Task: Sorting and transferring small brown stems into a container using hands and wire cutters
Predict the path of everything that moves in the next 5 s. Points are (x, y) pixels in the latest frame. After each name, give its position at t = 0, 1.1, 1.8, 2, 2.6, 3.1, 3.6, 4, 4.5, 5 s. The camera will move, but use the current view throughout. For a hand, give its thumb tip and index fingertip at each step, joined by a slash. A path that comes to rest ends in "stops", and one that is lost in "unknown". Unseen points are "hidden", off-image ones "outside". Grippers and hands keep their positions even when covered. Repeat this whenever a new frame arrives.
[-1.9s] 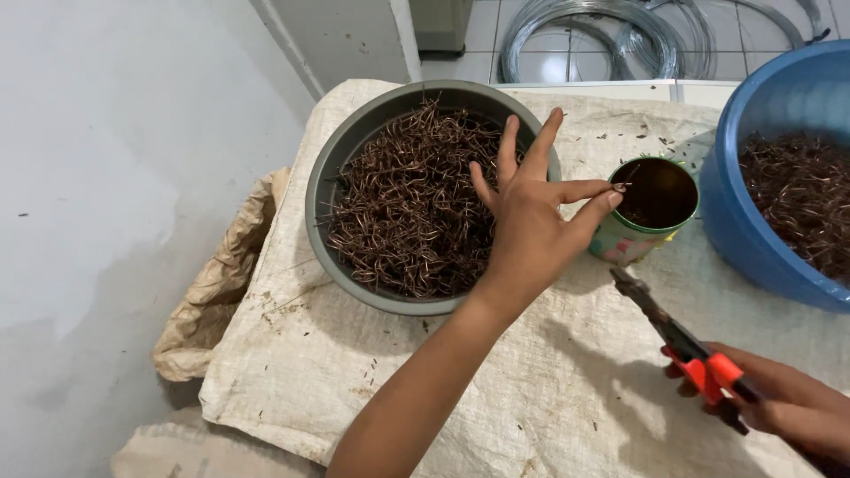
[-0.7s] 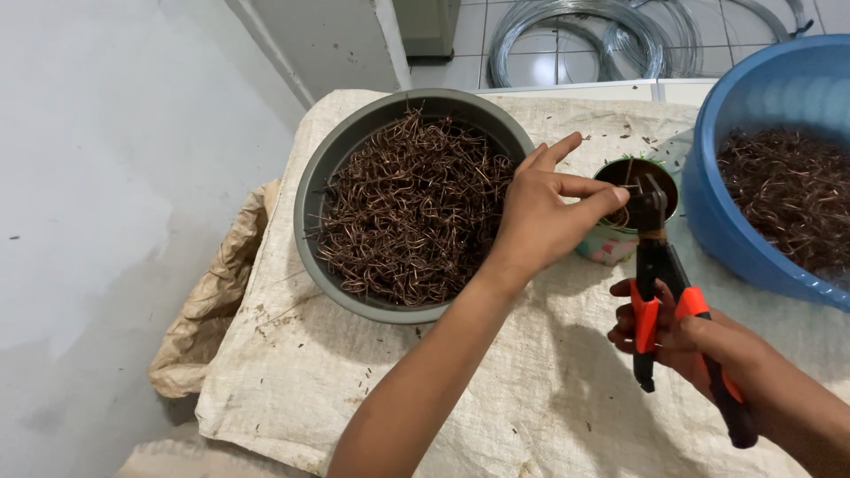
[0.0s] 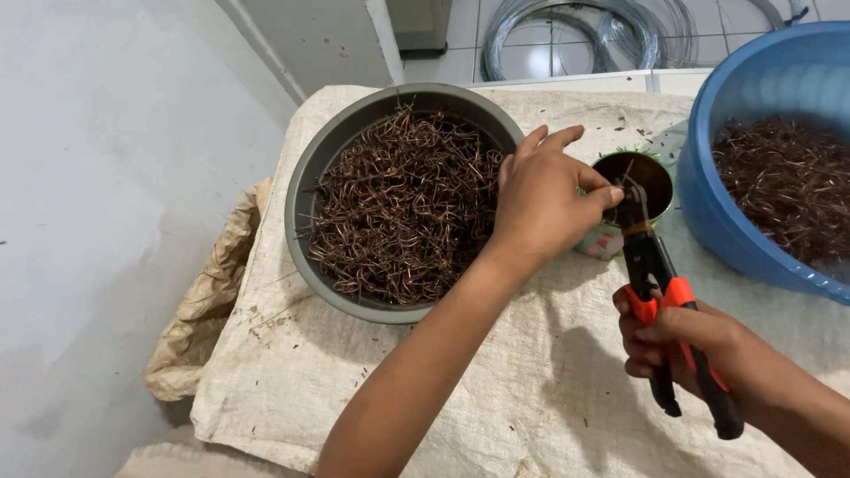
black and orange wire cutters: (652, 271) (633, 265) (638, 255) (656, 288) (631, 309) stops
small brown stem: (624, 186) (634, 179) (628, 163) (612, 138) (680, 151) hidden hidden hidden hidden hidden
left hand: (621, 192)/(618, 198) (625, 187)/(622, 200) (628, 160)/(623, 172) (606, 139)/(609, 144) (672, 159)/(673, 159) (787, 153)/(763, 176) (795, 130)/(779, 153) (803, 136)/(782, 147) (641, 175)/(619, 176) (435, 233)/(422, 218)
right hand: (640, 333)/(632, 318) (613, 324)/(605, 305) (640, 285)/(579, 277) (664, 321)/(609, 276) (628, 341)/(641, 279) (849, 187)/outside outside outside (764, 153)/(777, 127) (475, 229)/(474, 213)

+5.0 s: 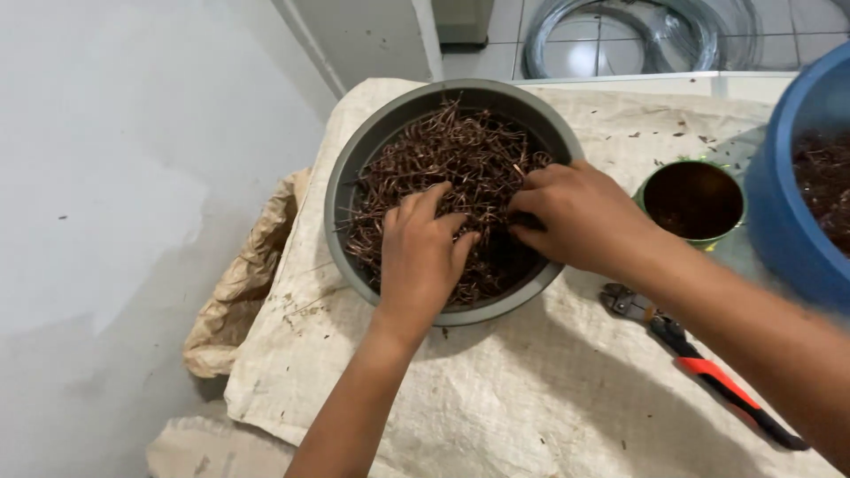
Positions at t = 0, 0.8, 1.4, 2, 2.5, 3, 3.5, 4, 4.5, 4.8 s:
black and orange wire cutters: (672, 336) (672, 336) (672, 336) (672, 336) (672, 336) (672, 336) (689, 338) (750, 314) (729, 293) (725, 288)
small brown stem: hidden (462, 190) (583, 180) (658, 175) (687, 174) (689, 160) (688, 172) (701, 185) stops
left hand: (475, 235)/(463, 218) (456, 207)/(449, 196) (573, 194)/(578, 180) (656, 186)/(652, 170) (681, 187)/(686, 179) (687, 169)/(684, 162) (689, 181)/(681, 182) (701, 193)/(692, 203) (702, 189)/(702, 190) (702, 193)/(703, 190)
right hand: (517, 233)/(517, 216) (482, 201)/(478, 176) (590, 189)/(583, 161) (676, 185)/(676, 116) (715, 182)/(745, 81) (733, 246)/(730, 212) (718, 424)/(733, 330) (765, 383)/(716, 328) (727, 356)/(682, 305) (722, 344)/(684, 309)

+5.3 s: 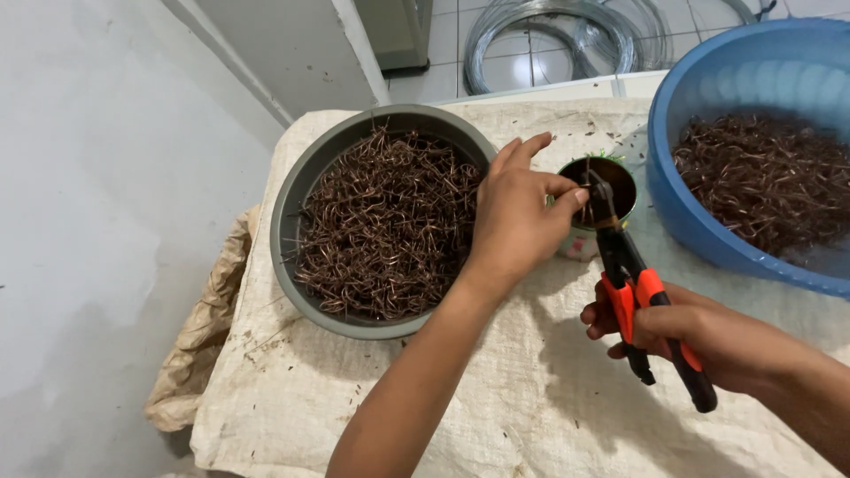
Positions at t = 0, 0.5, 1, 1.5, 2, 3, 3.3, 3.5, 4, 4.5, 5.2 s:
black and orange wire cutters: (626, 266) (621, 262) (617, 264) (616, 276) (625, 314) (617, 317) stops
small brown stem: (587, 186) (592, 181) (591, 179) (571, 147) (576, 161) hidden hidden hidden hidden hidden hidden
left hand: (586, 193)/(585, 203) (588, 192)/(585, 212) (575, 191)/(551, 201) (572, 154)/(572, 163) (574, 174)/(566, 171) (699, 165)/(670, 194) (751, 139)/(713, 176) (760, 142)/(734, 169) (773, 145)/(769, 111) (763, 117)/(747, 133) (407, 227)/(397, 224)
right hand: (639, 334)/(594, 313) (618, 336)/(615, 312) (619, 339)/(611, 314) (622, 313)/(566, 282) (623, 356)/(621, 277) (756, 189)/(757, 171) (813, 175)/(825, 155) (820, 149)/(829, 129) (815, 128)/outside (794, 105)/(810, 102) (443, 218)/(447, 201)

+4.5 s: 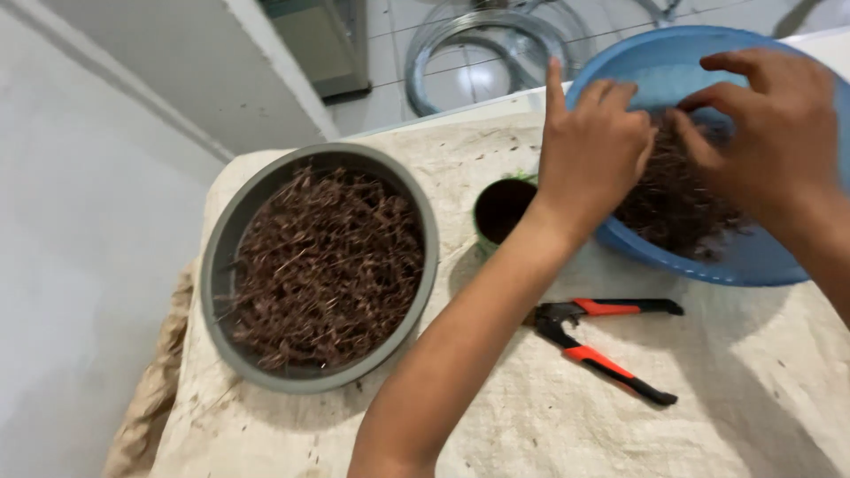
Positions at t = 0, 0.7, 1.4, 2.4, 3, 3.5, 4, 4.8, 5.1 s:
black and orange wire cutters: (562, 323) (562, 323) (562, 323) (562, 323) (562, 323) (562, 323) (562, 323) (570, 328) (611, 340)
small brown stem: hidden hidden hidden (340, 214) (341, 232) (414, 236) (454, 225) (477, 217) (464, 218)
left hand: (648, 126)/(638, 141) (334, 269)/(324, 267) (325, 271)/(321, 264) (345, 266)/(333, 245) (339, 255)/(336, 247) (412, 248)/(412, 239) (450, 231)/(455, 231) (475, 224)/(471, 220) (463, 224)/(460, 229)
right hand: (678, 109)/(690, 105) (372, 254)/(374, 236) (349, 195)/(343, 189) (340, 216)/(334, 198) (336, 224)/(334, 201) (404, 218)/(409, 185) (462, 204)/(466, 178) (593, 393)/(605, 311) (645, 396)/(596, 373)

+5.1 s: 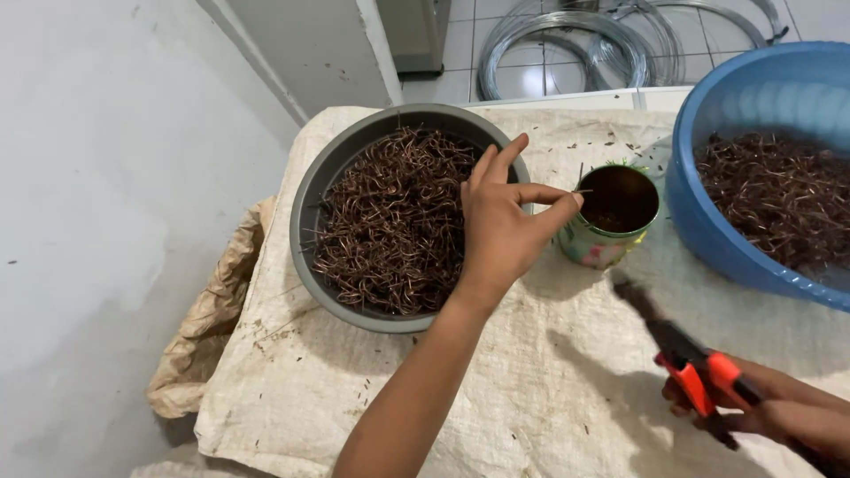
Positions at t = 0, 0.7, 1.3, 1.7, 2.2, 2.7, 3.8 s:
black and orange wire cutters: (681, 349) (661, 287) (641, 283) (634, 274) (637, 284) (638, 280) (616, 273)
small brown stem: (580, 191) (607, 196) (607, 199) (600, 196) (618, 199) (626, 196) hidden
left hand: (580, 197)/(573, 202) (603, 202)/(602, 202) (606, 208)/(607, 210) (597, 202)/(591, 224) (609, 213)/(605, 228) (612, 204)/(604, 219) (613, 201)/(619, 192)
right hand: (723, 405)/(663, 377) (678, 315)/(650, 331) (663, 344)/(607, 312) (651, 331)/(593, 303) (639, 348)/(603, 326) (641, 354)/(621, 329) (601, 323)/(580, 309)

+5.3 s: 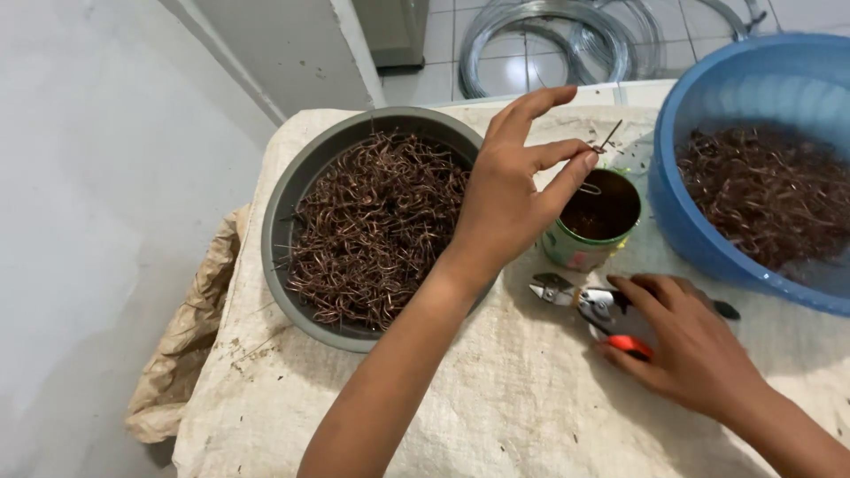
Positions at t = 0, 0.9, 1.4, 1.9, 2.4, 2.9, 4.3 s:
left hand: (593, 157)/(594, 150) (727, 168)/(727, 167) (775, 128)/(734, 166) (768, 161)/(741, 167) (529, 227)/(508, 231) (394, 242)/(387, 230) (393, 241)/(372, 202)
right hand: (602, 350)/(611, 277) (778, 213)/(805, 169) (837, 182)/(846, 176) (822, 167)/outside (554, 227)/(551, 216) (425, 228)/(438, 210) (409, 218)/(416, 217)

